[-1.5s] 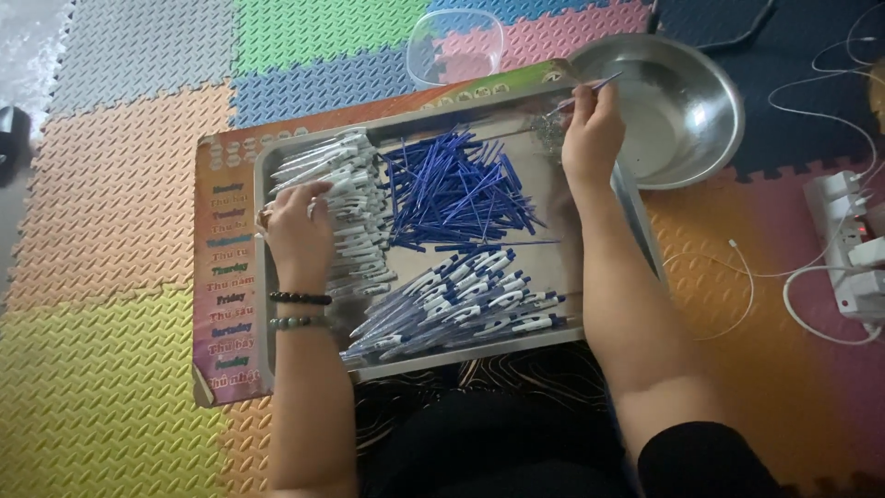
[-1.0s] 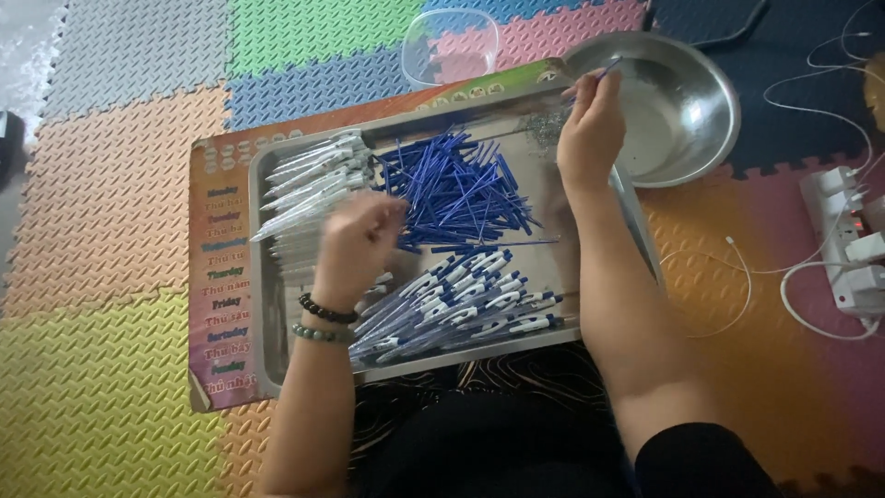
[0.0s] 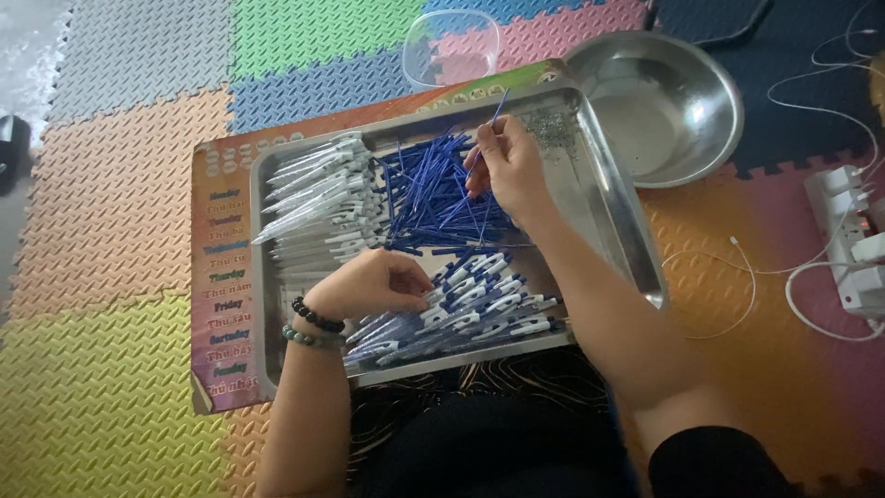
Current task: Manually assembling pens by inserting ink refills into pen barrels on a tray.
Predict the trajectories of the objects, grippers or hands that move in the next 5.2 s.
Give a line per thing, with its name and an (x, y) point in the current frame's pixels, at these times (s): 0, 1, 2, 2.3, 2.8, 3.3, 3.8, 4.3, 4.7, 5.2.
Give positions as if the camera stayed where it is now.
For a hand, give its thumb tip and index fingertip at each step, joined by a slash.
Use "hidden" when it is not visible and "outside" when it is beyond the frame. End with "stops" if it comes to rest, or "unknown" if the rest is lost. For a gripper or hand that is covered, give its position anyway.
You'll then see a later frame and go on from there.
clear pen barrel with white clip: (423, 303) (411, 224) (413, 222) (415, 223) (411, 225) (429, 237) (428, 244) (420, 252) (411, 247) (408, 251)
blue ink refill: (489, 129) (451, 171) (459, 176) (460, 177) (472, 164) (478, 172) (503, 150) (505, 154) hidden hidden
left hand: (427, 307)/(429, 290) (408, 221)/(410, 193) (405, 216)/(413, 189) (407, 215)/(412, 186) (411, 218)/(411, 192) (429, 236)/(433, 208) (424, 243)/(436, 216) (420, 245)/(424, 200) (408, 233)/(415, 193) (412, 230)/(422, 205)
right hand: (485, 125)/(479, 140) (425, 192)/(432, 183) (419, 202)/(427, 191) (420, 205)/(427, 195) (447, 186)/(449, 159) (438, 175)/(445, 188) (474, 138)/(464, 141) (466, 149)/(470, 161) (442, 166)/(455, 131) (456, 166)/(447, 173)

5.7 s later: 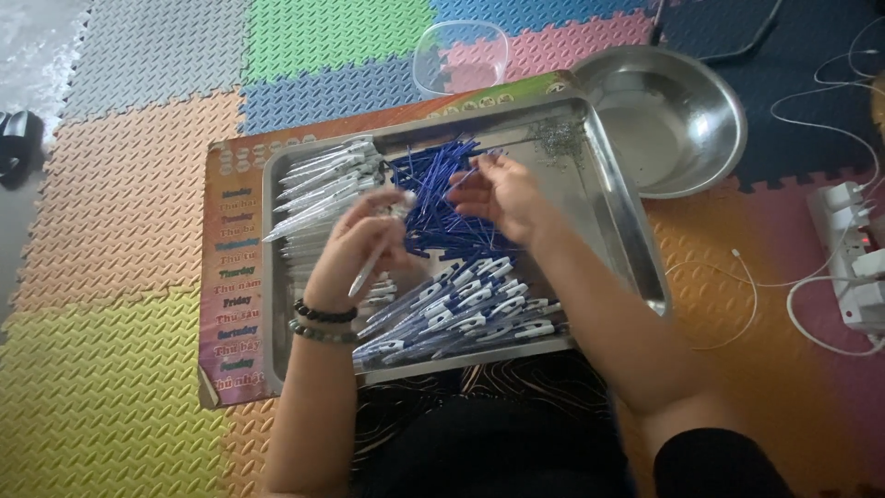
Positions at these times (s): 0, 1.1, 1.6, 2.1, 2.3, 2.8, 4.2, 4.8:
clear pen barrel with white clip: hidden hidden hidden (430, 257) (438, 210) (419, 210) (434, 229) (441, 238)
blue ink refill: (473, 172) (594, 102) (570, 107) (545, 115) (518, 125) (480, 155) (474, 173) (478, 169)
left hand: (391, 215)/(401, 195) (369, 207)/(384, 189) (415, 301)/(415, 293) (427, 270)/(428, 263) (436, 210)/(442, 186) (415, 203)/(418, 183) (433, 216)/(427, 187) (443, 233)/(445, 204)
right hand: (485, 156)/(477, 161) (599, 93)/(597, 100) (568, 101)/(562, 110) (535, 113)/(531, 130) (507, 128)/(506, 140) (456, 170)/(459, 167) (449, 185)/(454, 172) (446, 179)/(451, 186)

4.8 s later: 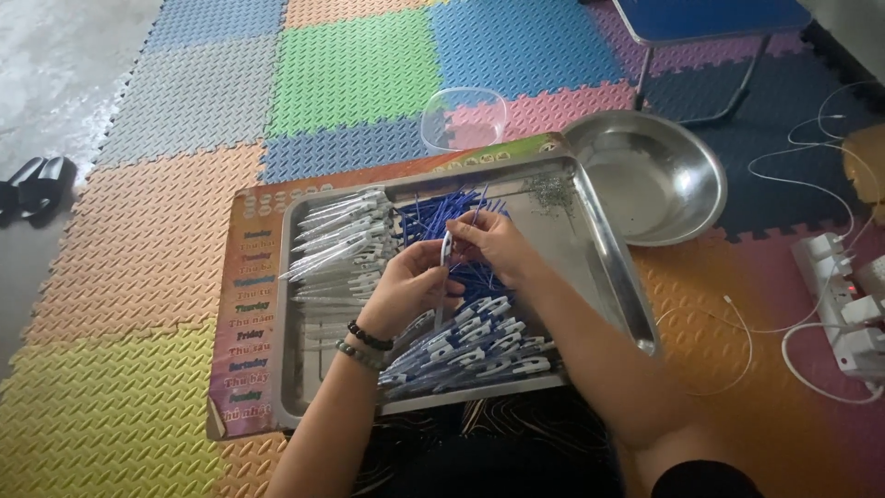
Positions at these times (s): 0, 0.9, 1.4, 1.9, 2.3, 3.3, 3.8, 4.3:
clear pen barrel with white clip: (442, 277) (444, 285) (440, 283) (415, 263) (409, 273) stops
blue ink refill: (477, 214) (497, 202) hidden hidden hidden hidden hidden hidden
blue ink refill: hidden hidden hidden hidden (444, 227) (470, 218) (470, 215) (509, 187)
left hand: (444, 272)/(446, 245) (442, 281)/(445, 240) (442, 270)/(443, 237) (416, 247)/(428, 246) stops
right hand: (448, 223)/(453, 229) (469, 201)/(473, 211) (460, 216)/(448, 219) (448, 228)/(447, 243) (457, 221)/(443, 223) (457, 220)/(457, 216) (451, 224)/(458, 215) (485, 199)/(490, 196)

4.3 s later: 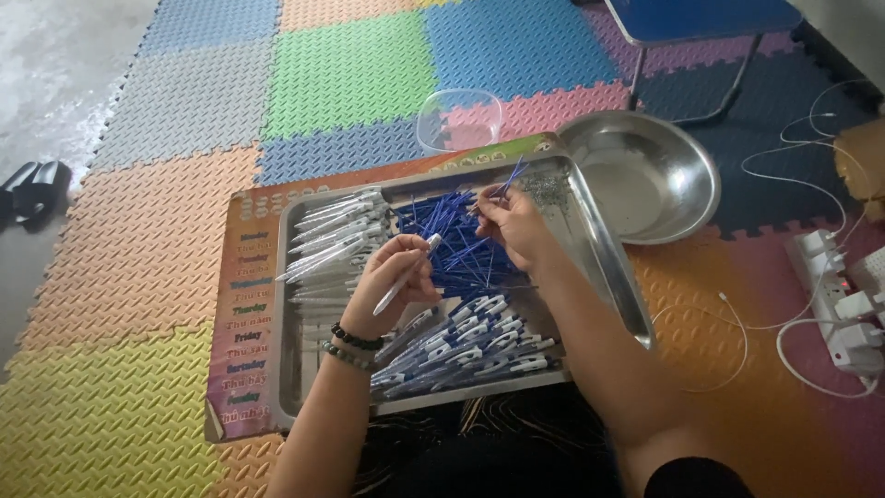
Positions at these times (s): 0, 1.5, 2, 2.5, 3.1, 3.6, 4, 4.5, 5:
clear pen barrel with white clip: (407, 275) (403, 274) (398, 276) (332, 209) (314, 226) hidden hidden hidden hidden
clear pen barrel with white clip: hidden hidden hidden hidden hidden hidden (415, 310) (419, 255) (424, 256)
blue ink refill: (505, 185) hidden hidden hidden hidden (463, 185) (469, 200) (484, 202) (461, 227)
left hand: (414, 251)/(424, 243) (413, 252)/(428, 239) (408, 253)/(422, 239) (339, 222)/(330, 198) (326, 241)/(335, 222) (405, 325)/(402, 325) (407, 313)/(404, 315) (419, 247)/(409, 219) (420, 254)/(409, 221)
right hand: (481, 198)/(485, 195) (576, 58)/(563, 71) unknown

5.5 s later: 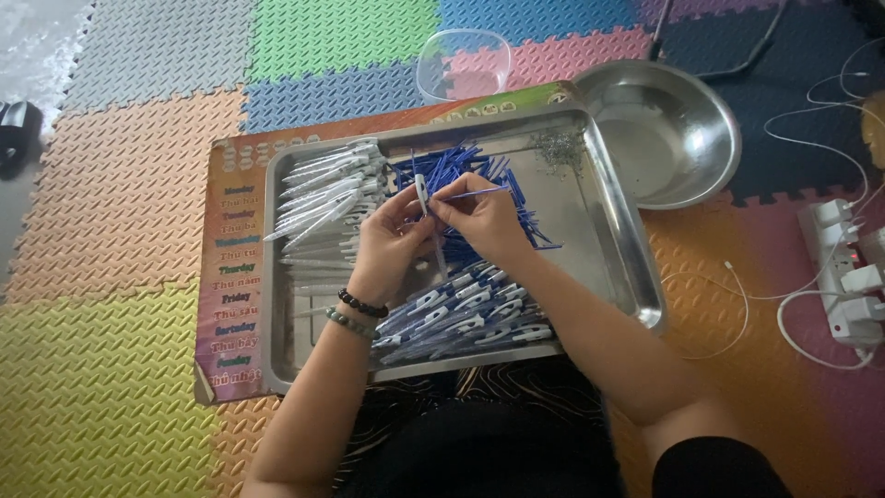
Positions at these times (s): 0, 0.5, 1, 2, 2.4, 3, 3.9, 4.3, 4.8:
clear pen barrel with white clip: (430, 221) (427, 224) (444, 235) (442, 245) (424, 245) (401, 236) (400, 234) stops
blue ink refill: (473, 194) (479, 175) (484, 179) hidden hidden hidden hidden hidden hidden
blue ink refill: hidden hidden hidden hidden hidden (449, 195) (493, 157) hidden hidden
left hand: (431, 220)/(415, 185) (427, 219)/(417, 187) (446, 236)/(441, 199) (441, 247)/(442, 200) (426, 223)/(435, 201) (407, 212)/(422, 198) stops
right hand: (433, 210)/(437, 199) (451, 187)/(460, 169) (454, 176)/(461, 193) (473, 166)/(470, 174) (454, 183)/(437, 198) (465, 178)/(446, 179) (481, 159)/(479, 169) (471, 210)/(475, 188) (484, 189)/(483, 186)

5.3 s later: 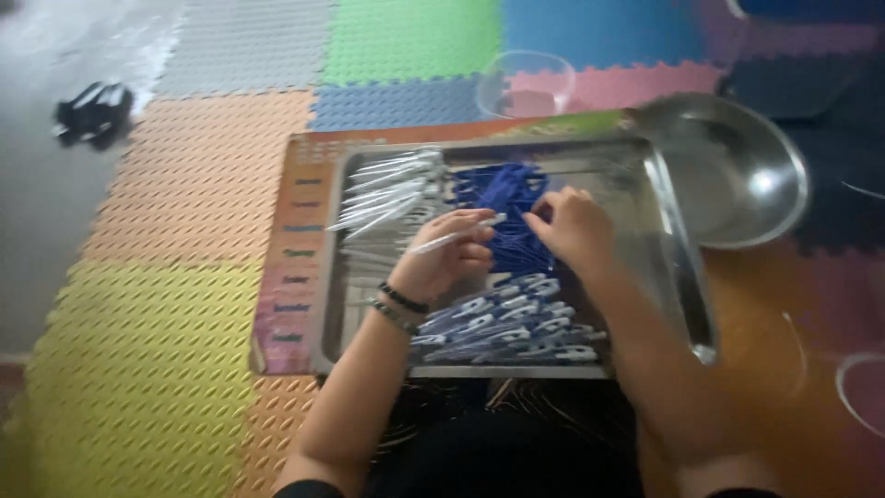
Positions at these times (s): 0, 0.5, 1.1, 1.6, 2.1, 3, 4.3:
clear pen barrel with white clip: (458, 235) (464, 233) (460, 231) (467, 194) (443, 197) (366, 192) hidden
left hand: (472, 218)/(487, 212) (477, 216)/(493, 211) (477, 211)/(494, 215) (470, 210)/(479, 203) (428, 190)/(442, 193) (375, 186)/(347, 189) (487, 222)/(491, 199)
right hand: (530, 219)/(540, 217) (545, 192)/(549, 183) (511, 205)/(491, 205) (507, 218)/(501, 223) (547, 180)/(545, 194) (541, 244)/(543, 239) (536, 191)/(545, 189)

